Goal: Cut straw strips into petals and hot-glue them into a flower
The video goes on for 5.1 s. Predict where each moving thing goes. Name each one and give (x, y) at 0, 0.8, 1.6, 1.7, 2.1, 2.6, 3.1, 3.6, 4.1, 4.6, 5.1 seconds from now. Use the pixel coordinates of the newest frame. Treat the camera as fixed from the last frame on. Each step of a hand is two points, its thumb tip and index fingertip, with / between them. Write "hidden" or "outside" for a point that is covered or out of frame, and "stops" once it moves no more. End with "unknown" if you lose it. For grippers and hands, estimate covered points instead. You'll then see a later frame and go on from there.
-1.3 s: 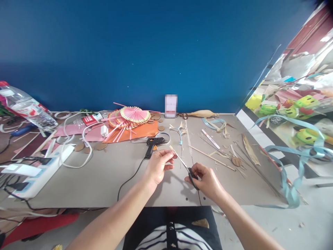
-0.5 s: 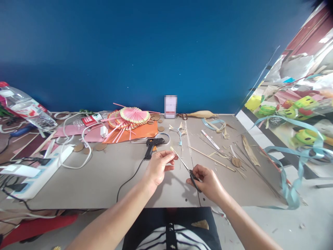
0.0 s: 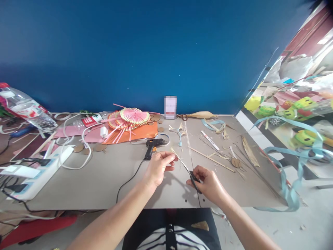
black-handled scissors: (190, 174) (191, 175) (196, 180) (197, 183) stops
wooden stick: (211, 160) (211, 160) (211, 160) (211, 160) (211, 160) (213, 159) (189, 154) (187, 155) (186, 158) (188, 163) (191, 156)
small straw petal: (173, 151) (173, 151) (173, 155) (173, 155) (178, 157) (183, 155) (187, 154) (187, 152) (185, 158) (186, 165) (189, 155)
left hand: (176, 155)/(176, 157) (177, 155)/(177, 158) (176, 157)/(175, 161) (177, 158)/(176, 162) (181, 160)/(179, 164) (184, 160)/(183, 161) (189, 155)/(187, 157) (186, 156)/(185, 160) (185, 159)/(184, 163) (185, 166)/(183, 169) (184, 160)/(182, 164)
right hand: (189, 180)/(196, 181) (189, 181)/(197, 182) (202, 186)/(205, 183) (206, 189)/(206, 185) (205, 194)/(206, 190) (215, 158)/(214, 162) (189, 154)/(189, 160) (185, 153)/(188, 161) (184, 156)/(188, 165) (188, 163)/(189, 172) (194, 151)/(190, 162)

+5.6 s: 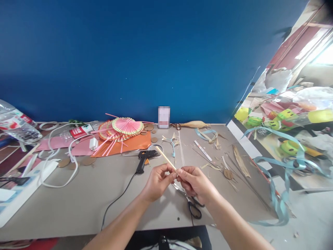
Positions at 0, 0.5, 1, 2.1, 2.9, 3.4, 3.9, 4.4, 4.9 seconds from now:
wooden stick: (180, 174) (185, 167) (180, 171) (202, 159) (184, 181) (206, 167) (202, 164) (208, 157) (209, 161)
small straw petal: (177, 173) (174, 161) (183, 167) (183, 170) (187, 181) (187, 174) (198, 164) (199, 157) (199, 157)
left hand: (178, 173)/(177, 177) (177, 171)/(176, 175) (178, 170)/(175, 173) (178, 176)/(177, 179) (182, 183)/(179, 187) (180, 180)/(179, 184) (189, 183)/(188, 176) (181, 181)/(181, 180) (181, 182)/(181, 181)
right hand: (177, 168)/(179, 180) (186, 161)/(187, 174) (175, 174)/(180, 179) (204, 153)/(200, 162) (181, 180)/(185, 192) (203, 165)/(200, 174) (193, 165)/(197, 170) (208, 162)/(206, 163) (211, 165)/(209, 168)

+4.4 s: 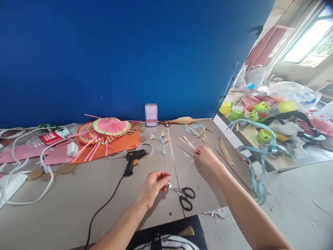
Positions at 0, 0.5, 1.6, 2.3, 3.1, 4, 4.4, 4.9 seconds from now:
wooden stick: (197, 151) (198, 155) (178, 162) (177, 162) (166, 170) (172, 180) (187, 156) (166, 174)
small straw petal: hidden hidden (163, 164) (169, 169) (168, 165) (168, 184) (161, 170) (171, 168)
left hand: (171, 177)/(171, 176) (170, 178)/(171, 177) (167, 167)/(168, 172) (168, 172)/(168, 175) (166, 172)/(166, 176) (165, 184)/(166, 186) (160, 178)/(158, 181) (168, 178)/(167, 179)
right hand: (197, 156)/(195, 157) (199, 158)/(198, 161) (171, 163)/(172, 168) (168, 161)/(172, 165) (166, 171)/(174, 181) (170, 178)/(178, 193) (184, 151)/(183, 167) (168, 174)/(172, 184)

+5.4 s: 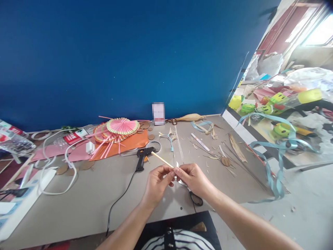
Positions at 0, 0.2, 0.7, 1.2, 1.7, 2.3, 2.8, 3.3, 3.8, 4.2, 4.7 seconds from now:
wooden stick: (176, 170) (176, 173) (184, 180) (179, 163) (174, 168) (190, 156) (189, 165) (203, 150) (220, 153) (221, 155) (201, 164)
small straw petal: (177, 165) (175, 175) (180, 184) (173, 157) (173, 169) (172, 159) (180, 164) hidden hidden hidden hidden
left hand: (175, 172)/(175, 175) (175, 175)/(176, 178) (173, 187)/(174, 191) (171, 164)/(171, 167) (175, 171)/(174, 173) (170, 166)/(170, 169) (178, 172)/(177, 173) (173, 174)/(175, 174) (174, 173)/(175, 175) (174, 173)/(175, 175) (179, 156)/(184, 160)
right hand: (174, 168)/(178, 183) (175, 168)/(180, 187) (182, 176)/(192, 197) (180, 162)/(179, 173) (173, 165)/(179, 183) (184, 155)/(184, 156) (179, 165)/(184, 170) (201, 153)/(201, 156) (222, 160)/(220, 160) (216, 159)/(216, 160) (192, 172)/(196, 169)

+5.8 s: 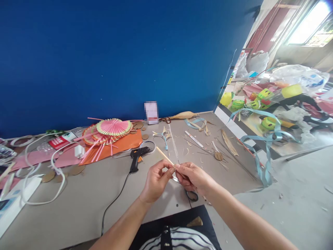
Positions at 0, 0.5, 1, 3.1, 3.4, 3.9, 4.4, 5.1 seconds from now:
wooden stick: (178, 169) (221, 159) (190, 166) (190, 152) (185, 162) (172, 163) (171, 167) (184, 165)
small straw petal: (175, 170) (167, 177) (180, 163) (181, 145) (176, 153) (172, 162) (172, 163) (173, 170)
left hand: (175, 168)/(175, 172) (165, 178)/(166, 185) (176, 170)/(176, 173) (169, 176)/(166, 162) (176, 159)/(175, 157) (171, 166)/(172, 169) (170, 170)/(170, 171) (169, 175)/(168, 178)
right hand: (175, 163)/(183, 179) (211, 151)/(219, 175) (181, 165)/(185, 170) (184, 148)/(187, 150) (178, 154)/(182, 157) (170, 166)/(175, 176) (167, 167)/(172, 178) (175, 167)/(176, 166)

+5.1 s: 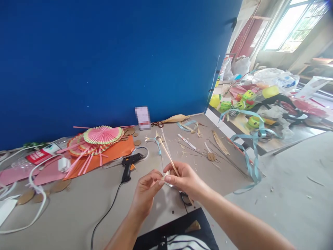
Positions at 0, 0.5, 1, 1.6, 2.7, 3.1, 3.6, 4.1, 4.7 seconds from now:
wooden stick: (175, 170) (183, 152) (197, 142) hidden (213, 149) stops
small straw petal: (166, 175) (173, 153) hidden hidden hidden hidden hidden hidden hidden
wide straw strip: hidden hidden hidden hidden (156, 150) (153, 161) (149, 170) (148, 161) (146, 159)
left hand: (162, 181)/(161, 184) (163, 177)/(163, 170) (154, 178)/(155, 176) (151, 182)/(152, 182) (163, 155)/(163, 159) (152, 159)/(151, 163) (140, 158)/(139, 165) (156, 167)/(156, 167) (152, 163)/(152, 170)
right hand: (167, 173)/(168, 171) (175, 154)/(176, 156) (192, 143)/(192, 145) (203, 133)/(202, 132) (167, 161)/(168, 165) (160, 170)/(164, 175) (158, 183)/(161, 186) (163, 168)/(164, 175) (162, 167)/(162, 172)

